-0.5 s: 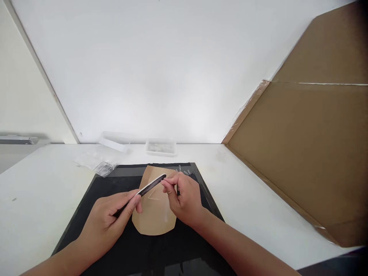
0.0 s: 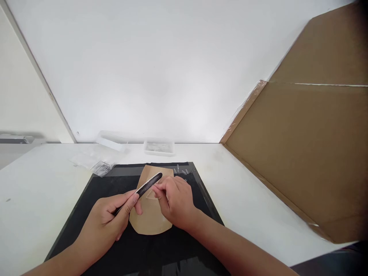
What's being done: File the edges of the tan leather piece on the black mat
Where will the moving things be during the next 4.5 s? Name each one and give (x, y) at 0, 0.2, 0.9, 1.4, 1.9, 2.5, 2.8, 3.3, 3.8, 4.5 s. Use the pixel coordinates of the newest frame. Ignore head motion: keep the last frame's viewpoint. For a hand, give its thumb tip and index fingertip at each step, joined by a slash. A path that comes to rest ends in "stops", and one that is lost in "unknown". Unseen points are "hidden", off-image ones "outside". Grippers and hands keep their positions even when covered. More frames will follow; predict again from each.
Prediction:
black nail file: (144, 189) (144, 186) (142, 188) (138, 180) (136, 175) (136, 177) (139, 180) (140, 182) stops
clear plastic nail tip strip: (151, 199) (151, 199) (151, 199) (151, 199) (151, 199) (151, 199) (151, 199) (154, 197) (163, 175) (169, 170)
left hand: (138, 200)/(137, 214) (137, 197)/(137, 215) (135, 196)/(134, 212) (130, 189)/(128, 202) (131, 185)/(128, 196) (133, 187)/(130, 198) (134, 189)/(130, 201) (134, 191)/(131, 203) (133, 196)/(135, 199) (134, 198)/(138, 194)
right hand: (157, 184)/(161, 189) (157, 182)/(160, 188) (174, 167)/(177, 172) (183, 159)/(182, 163) (181, 162)/(180, 164) (175, 170)/(168, 172) (157, 193)/(157, 184) (155, 196)/(158, 194) (166, 180)/(165, 182) (170, 171)/(170, 179)

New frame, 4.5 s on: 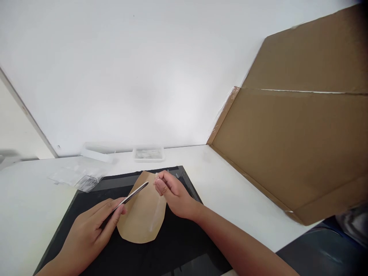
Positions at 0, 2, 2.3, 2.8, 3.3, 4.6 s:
black nail file: (130, 196) (116, 187) (126, 190) (134, 193) (132, 199) (136, 203)
clear plastic nail tip strip: (156, 179) (181, 160) (160, 173) (141, 196) (134, 209) (134, 217)
left hand: (122, 212)/(127, 207) (110, 198)/(112, 199) (117, 202)/(122, 191) (117, 211)/(132, 195) (124, 214)/(134, 206) (127, 222)/(135, 215)
right hand: (158, 180)/(158, 187) (176, 162)/(177, 168) (162, 173)/(161, 175) (145, 195)/(140, 198) (137, 208)/(136, 214) (137, 209)/(159, 210)

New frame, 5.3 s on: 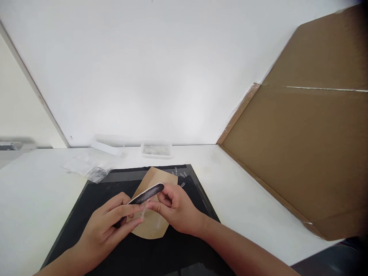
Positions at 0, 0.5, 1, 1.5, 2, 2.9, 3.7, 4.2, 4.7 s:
black nail file: (144, 196) (140, 188) (136, 187) (136, 188) (134, 185) (131, 185) (128, 178) (130, 181) (131, 184)
clear plastic nail tip strip: (144, 212) (142, 201) (144, 205) (143, 209) (144, 204) (155, 185) (148, 200) hidden hidden
left hand: (137, 217)/(144, 207) (134, 207)/(142, 198) (134, 208)/(140, 202) (134, 210)/(139, 205) (133, 210)/(136, 210) (129, 199)/(137, 194) (120, 198)/(124, 181) (125, 195)/(127, 177) (126, 198)/(129, 180)
right hand: (145, 205)/(163, 205) (147, 201)/(152, 202) (144, 207)/(149, 208) (144, 213)/(148, 213) (148, 203)/(152, 207) (161, 182)/(159, 183) (174, 173)/(165, 172) (182, 173)/(182, 162) (179, 168)/(176, 165)

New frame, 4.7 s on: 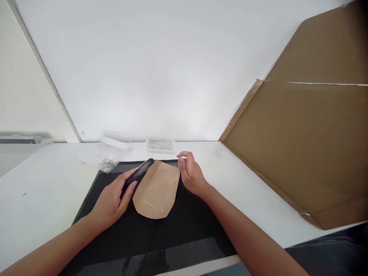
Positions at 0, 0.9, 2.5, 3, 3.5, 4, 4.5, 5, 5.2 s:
black nail file: (139, 173) (140, 176) (143, 181) (143, 181) (143, 182) (143, 182) (141, 182) (142, 182) (139, 179)
left hand: (134, 185)/(136, 170) (134, 187)/(138, 176) (135, 190)/(144, 176) unknown
right hand: (181, 160)/(178, 158) (178, 172)/(174, 169) (197, 161)/(199, 165) (196, 160)/(199, 163) (195, 160)/(198, 161) (193, 158)/(195, 155) (195, 156)/(199, 160) (191, 155)/(194, 153) (190, 155)/(194, 156)

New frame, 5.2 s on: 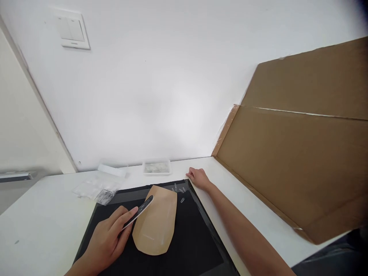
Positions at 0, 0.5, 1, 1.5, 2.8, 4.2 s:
black nail file: (137, 212) (136, 211) (137, 208) (140, 216) (145, 216) (144, 217)
left hand: (128, 223)/(136, 207) (128, 221)/(136, 206) (128, 220)/(135, 205) (131, 226)/(139, 210) (133, 226)/(143, 213) (133, 225)/(144, 212)
right hand: (185, 174)/(189, 174) (188, 176)/(191, 179) (190, 185)/(196, 186) (191, 198)/(199, 196) (188, 191)/(194, 191) (187, 184)/(191, 186)

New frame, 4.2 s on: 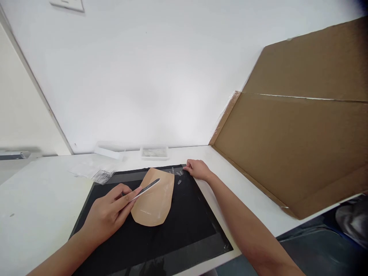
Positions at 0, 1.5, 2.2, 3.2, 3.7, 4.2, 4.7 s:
black nail file: (143, 192) (144, 192) (145, 192) (134, 185) (139, 184) (140, 185) (146, 190)
left hand: (132, 199)/(142, 187) (132, 201)/(143, 188) (133, 202)/(144, 188) (135, 194)/(132, 198) (134, 196)/(133, 205) (134, 198)/(141, 189) (138, 200)/(142, 208)
right hand: (185, 168)/(188, 170) (183, 169)/(187, 170) (180, 170)/(183, 170) (186, 166)/(190, 168) (185, 167)/(189, 169) (182, 168)/(187, 170) (180, 157)/(183, 162)

